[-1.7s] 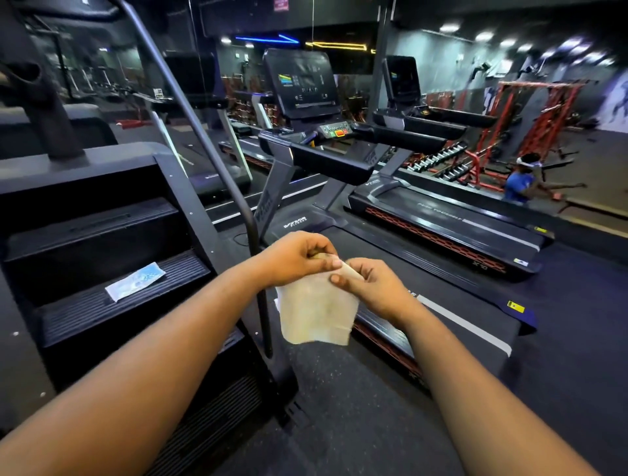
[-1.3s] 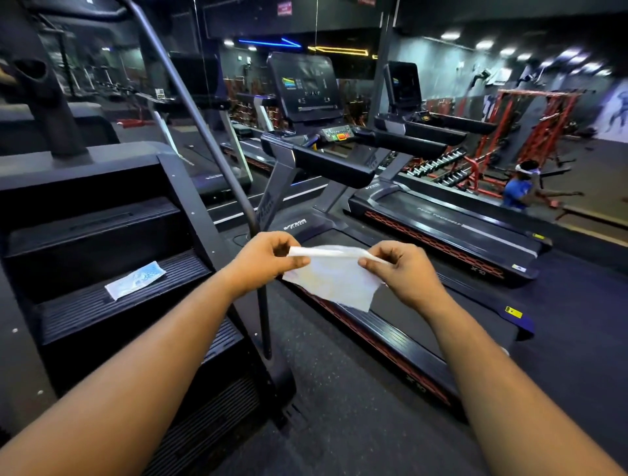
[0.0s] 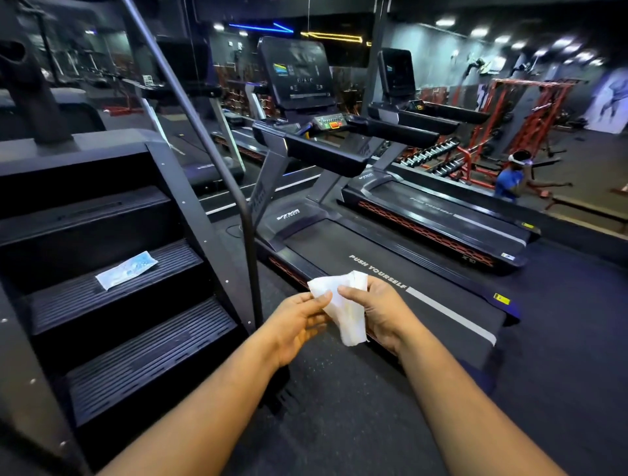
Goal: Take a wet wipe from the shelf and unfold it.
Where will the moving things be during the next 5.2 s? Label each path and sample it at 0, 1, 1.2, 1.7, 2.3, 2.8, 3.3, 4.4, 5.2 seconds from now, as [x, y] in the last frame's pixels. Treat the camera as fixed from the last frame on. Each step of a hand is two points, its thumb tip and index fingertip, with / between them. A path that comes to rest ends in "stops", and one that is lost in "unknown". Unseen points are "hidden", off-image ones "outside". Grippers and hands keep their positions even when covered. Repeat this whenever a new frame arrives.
white wet wipe: [343, 304] [348, 284] [347, 278] [340, 280] [341, 303] [352, 231] [318, 254] [392, 234] [370, 169]
left hand: [331, 295]/[337, 302] [319, 268]/[317, 255] [313, 264]/[314, 252] [331, 250]/[336, 248] [313, 270]/[352, 300] [333, 234]/[339, 215] [301, 236]/[317, 239] [386, 229]/[388, 244] [359, 169]/[365, 164]
right hand: [339, 291]/[337, 288] [383, 270]/[383, 273] [382, 274]/[392, 262] [364, 281]/[373, 263] [355, 277]/[340, 279] [366, 236]/[361, 214] [346, 240]/[342, 231] [397, 232]/[394, 232] [379, 166]/[376, 163]

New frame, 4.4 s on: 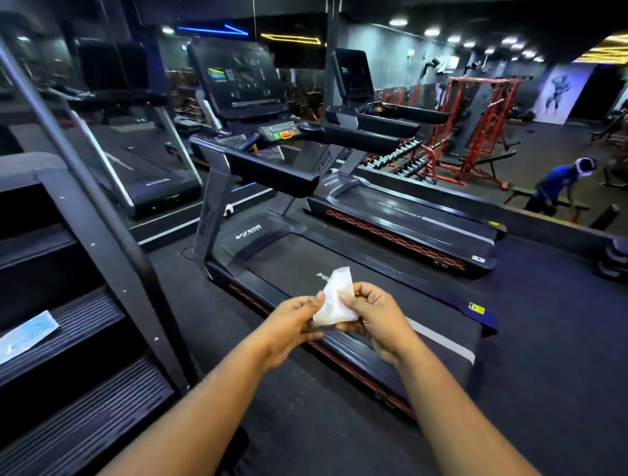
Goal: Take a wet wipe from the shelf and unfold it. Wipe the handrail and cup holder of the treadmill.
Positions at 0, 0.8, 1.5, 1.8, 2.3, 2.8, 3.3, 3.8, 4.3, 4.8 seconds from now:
white wet wipe: [336, 299] [313, 197] [310, 164] [314, 156] [300, 171] [294, 173] [295, 170] stops
left hand: [325, 294]/[332, 309] [300, 197]/[306, 191] [304, 161]/[307, 152] [306, 153]/[308, 149] [289, 173]/[298, 170] [277, 178]/[289, 166] [264, 182]/[280, 166] [261, 175]/[277, 156] stops
right hand: [341, 297]/[337, 296] [324, 193]/[320, 189] [311, 160]/[309, 156] [317, 155]/[314, 152] [301, 175]/[301, 170] [287, 178]/[295, 170] [282, 175]/[297, 170] [290, 180]/[292, 167] [285, 169]/[295, 166] [280, 169]/[299, 169]

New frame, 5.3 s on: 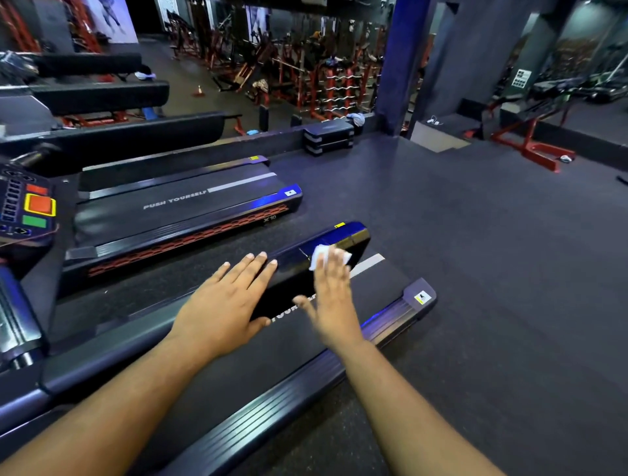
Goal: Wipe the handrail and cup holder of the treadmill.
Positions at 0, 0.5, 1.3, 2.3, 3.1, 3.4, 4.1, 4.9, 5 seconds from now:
white wet wipe: [329, 258] [316, 281] [300, 257] [268, 269] [227, 314] [218, 303] [206, 295] [152, 352] [103, 374]
left hand: [268, 320]/[267, 260] [265, 321]/[266, 261] [261, 325]/[264, 263] [166, 378]/[165, 299] [163, 379]/[171, 302] [164, 378]/[171, 302] [65, 425]/[75, 333] [47, 445]/[58, 341] [43, 443]/[62, 342]
right hand: [297, 292]/[324, 251] [284, 313]/[313, 273] [276, 296]/[287, 252] [227, 312]/[264, 258] [184, 374]/[215, 307] [171, 369]/[201, 297] [141, 358]/[191, 289] [62, 413]/[154, 335] outside/[89, 362]

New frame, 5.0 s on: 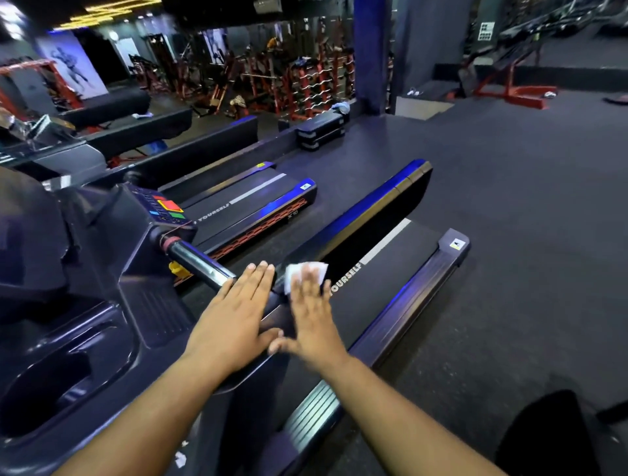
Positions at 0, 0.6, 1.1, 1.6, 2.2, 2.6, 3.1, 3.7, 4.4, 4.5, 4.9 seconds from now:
white wet wipe: [305, 276] [328, 280] [357, 232] [370, 205] [355, 254] [369, 218] [382, 195] [426, 165] [408, 205] [419, 193] [399, 207]
left hand: [283, 325]/[266, 266] [289, 325]/[277, 261] [308, 304]/[294, 245] [337, 275]/[322, 218] [334, 275]/[325, 217] [338, 273]/[326, 219] [374, 242]/[365, 191] stops
right hand: [263, 345]/[292, 272] [296, 332]/[321, 274] [318, 273]/[350, 224] [340, 244]/[354, 202] [326, 303]/[348, 249] [339, 263]/[360, 213] [376, 223]/[369, 196] [400, 191]/[417, 162] [386, 220]/[404, 206] [401, 199]/[416, 196] [381, 227]/[394, 207]

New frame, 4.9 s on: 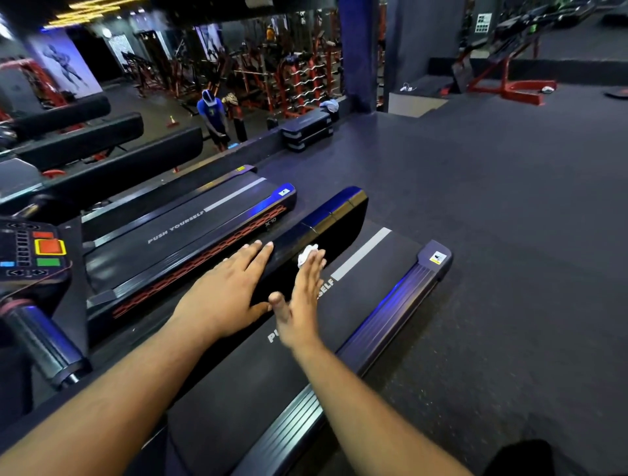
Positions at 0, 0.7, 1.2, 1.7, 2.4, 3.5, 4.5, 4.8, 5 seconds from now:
white wet wipe: [308, 256] [345, 216] [286, 241] [180, 318] [100, 370] outside outside outside outside
left hand: [276, 298]/[268, 234] [275, 299]/[268, 234] [243, 326]/[221, 255] [135, 427]/[111, 328] outside outside outside outside outside
right hand: [272, 291]/[311, 252] [312, 233]/[350, 215] [250, 286]/[276, 233] [143, 409]/[169, 309] [60, 462]/[96, 353] outside outside outside outside

